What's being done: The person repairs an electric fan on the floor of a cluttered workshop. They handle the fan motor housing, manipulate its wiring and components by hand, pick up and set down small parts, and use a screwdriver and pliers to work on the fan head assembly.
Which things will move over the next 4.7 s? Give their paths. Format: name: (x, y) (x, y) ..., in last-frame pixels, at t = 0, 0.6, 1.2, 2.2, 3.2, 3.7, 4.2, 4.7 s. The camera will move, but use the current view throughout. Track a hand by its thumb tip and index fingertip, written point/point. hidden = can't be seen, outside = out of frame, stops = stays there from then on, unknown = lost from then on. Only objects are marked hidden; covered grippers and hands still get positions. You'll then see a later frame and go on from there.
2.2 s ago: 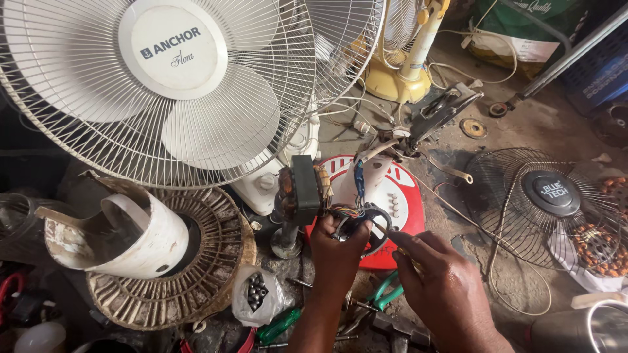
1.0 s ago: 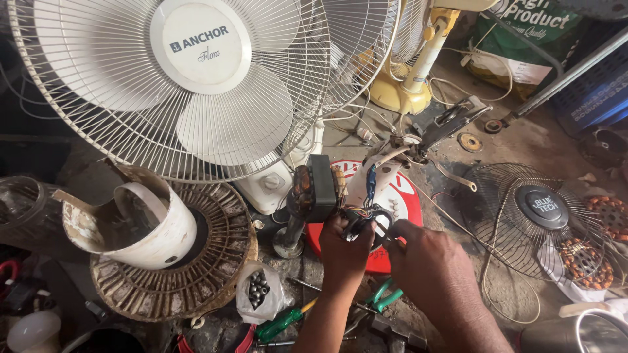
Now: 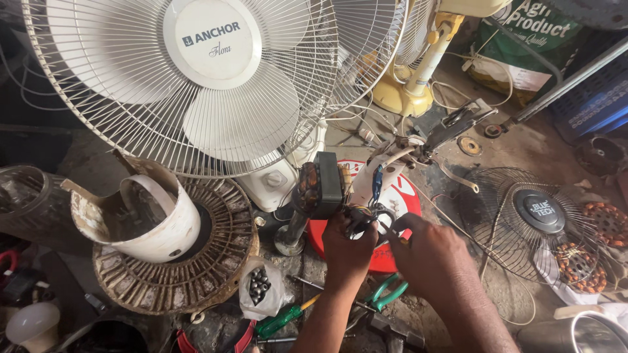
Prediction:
yellow-handled screwdriver: (389, 230) (387, 231) (388, 233) (381, 232) (410, 237) (386, 226) (395, 229) (448, 246)
left hand: (374, 223)/(366, 214) (372, 221)/(364, 215) (374, 224)/(365, 215) (366, 222)/(361, 215) (368, 220)/(362, 209) (357, 220)/(352, 206) (355, 219)/(363, 210) (353, 217)/(361, 209)
right hand: (393, 242)/(401, 227) (387, 239)/(393, 237) (390, 240)/(398, 229) (385, 236)/(386, 237) (395, 237)/(404, 220) (375, 227)/(381, 210) (387, 227)/(389, 209) (442, 239)/(440, 233)

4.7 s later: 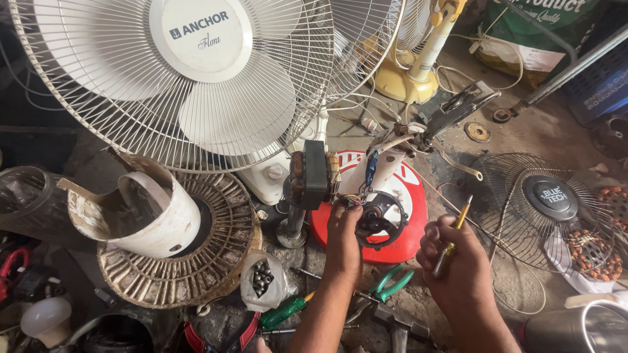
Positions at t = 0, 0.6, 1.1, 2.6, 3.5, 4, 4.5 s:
black round motor end housing: (380, 220) (379, 216) (387, 213) (365, 207) stops
yellow-handled screwdriver: (453, 235) (396, 208) (413, 209) (396, 292) (372, 326) stops
green-handled long-nose pliers: (385, 288) (385, 288) (385, 288) (385, 288) (390, 290) (420, 307) (399, 315)
small dark metal retainer plate: hidden hidden hidden (345, 283) (322, 287) (309, 290) (329, 294)
left hand: (356, 208)/(364, 199) (361, 209)/(367, 204) (365, 208)/(365, 207) (347, 292)/(349, 296) (285, 277)/(290, 282) (301, 281)/(305, 284) (314, 305)/(315, 307)
right hand: (447, 229)/(445, 223) (391, 222)/(401, 222) (400, 216)/(402, 211) (364, 288)/(359, 291) (393, 299)/(389, 285) (444, 322)/(422, 306) (400, 346)/(390, 316)

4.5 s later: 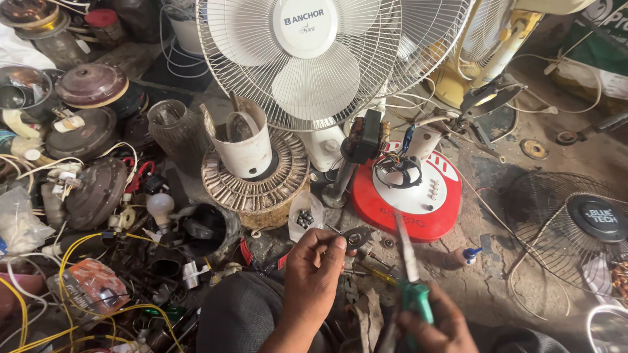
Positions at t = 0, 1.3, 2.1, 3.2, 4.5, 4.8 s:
green-handled long-nose pliers: (413, 284) (391, 288) (377, 289) (375, 292) (381, 302) (381, 301)
small dark metal retainer plate: (355, 237) (352, 235) (353, 237) (358, 255) (359, 272) (361, 253)
left hand: (342, 242)/(342, 245) (329, 230)/(352, 237) (334, 230)/(347, 243) (350, 242)/(353, 245) (338, 247)/(367, 256) (343, 250)/(366, 255)
right hand: (410, 317)/(406, 293) (383, 306)/(398, 277) (370, 309)/(377, 279) (368, 309)/(375, 282) (372, 322)/(373, 290) (371, 320)/(376, 289)

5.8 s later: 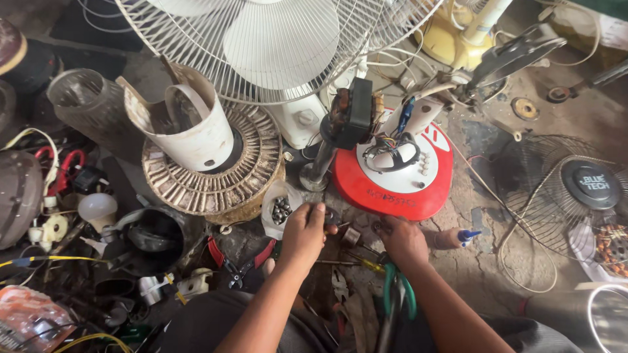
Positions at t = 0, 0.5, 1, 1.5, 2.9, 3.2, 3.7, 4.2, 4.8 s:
black round motor end housing: (391, 153) (391, 153) (391, 153) (406, 176) stops
small dark metal retainer plate: (330, 218) (339, 223) hidden hidden hidden hidden hidden (389, 207) (391, 216)
small round metal bushing: (380, 227) (382, 233) (409, 214) hidden hidden hidden hidden hidden hidden
left hand: (323, 204)/(329, 213) (329, 208)/(335, 220) (370, 181)/(354, 175) (385, 181)/(378, 194) (388, 178)/(381, 192) (398, 175)/(387, 185) (379, 160)/(402, 170) (381, 163)/(398, 190) (390, 169)/(391, 196)
right hand: (376, 230)/(383, 220) (377, 235)/(380, 223) (407, 216)/(413, 207) (405, 181)/(407, 169) (415, 170)/(413, 161) (412, 176)/(415, 162) (450, 170)/(429, 165) (384, 217)/(389, 213) (401, 207)/(388, 206)

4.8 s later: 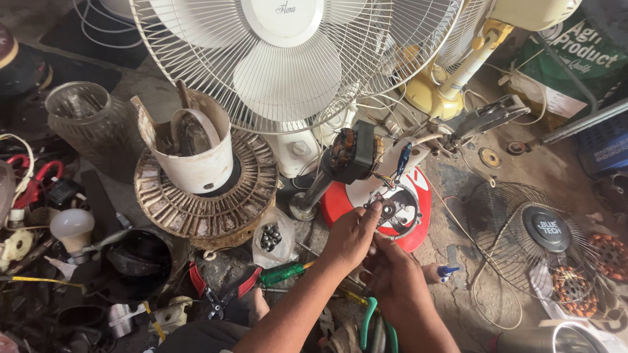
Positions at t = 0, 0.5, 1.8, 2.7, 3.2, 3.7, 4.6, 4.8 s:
small dark metal retainer plate: (374, 249) (396, 208) (386, 208) (387, 207) (385, 207) (390, 215) (397, 207) (392, 210)
left hand: (377, 203)/(374, 230) (363, 193)/(378, 200) (363, 193)/(369, 212) (369, 196)/(370, 215) (365, 194)/(368, 214) (374, 198)/(384, 211) (371, 196)/(370, 215) (373, 197)/(368, 217)
right hand: (384, 241)/(371, 239) (418, 213)/(421, 205) (400, 205)/(402, 201) (395, 203)/(399, 200) (397, 212)/(397, 200) (409, 214)/(411, 205) (419, 218)/(416, 205) (409, 217)/(408, 203)

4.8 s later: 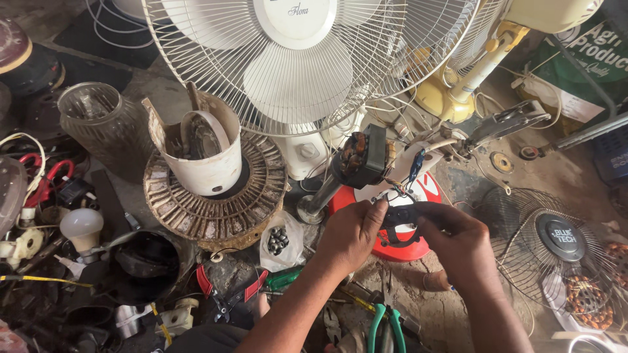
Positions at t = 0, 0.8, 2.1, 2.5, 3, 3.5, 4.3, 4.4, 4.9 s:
small dark metal retainer plate: (401, 215) (389, 215) stops
left hand: (382, 201)/(376, 222) (374, 200)/(378, 214) (370, 198)/(379, 206) (370, 199)/(378, 211) (370, 200)/(378, 211) (370, 200)/(376, 209) (372, 199)/(385, 205) (373, 200)/(385, 207) (375, 202)/(383, 213)
right hand: (419, 222)/(417, 208) (411, 222)/(406, 206) (406, 220)/(403, 204) (403, 220)/(397, 207) (402, 229)/(395, 216) (405, 231)/(390, 206) (395, 229)/(387, 211) (395, 230)/(388, 214) (396, 231)/(392, 214)

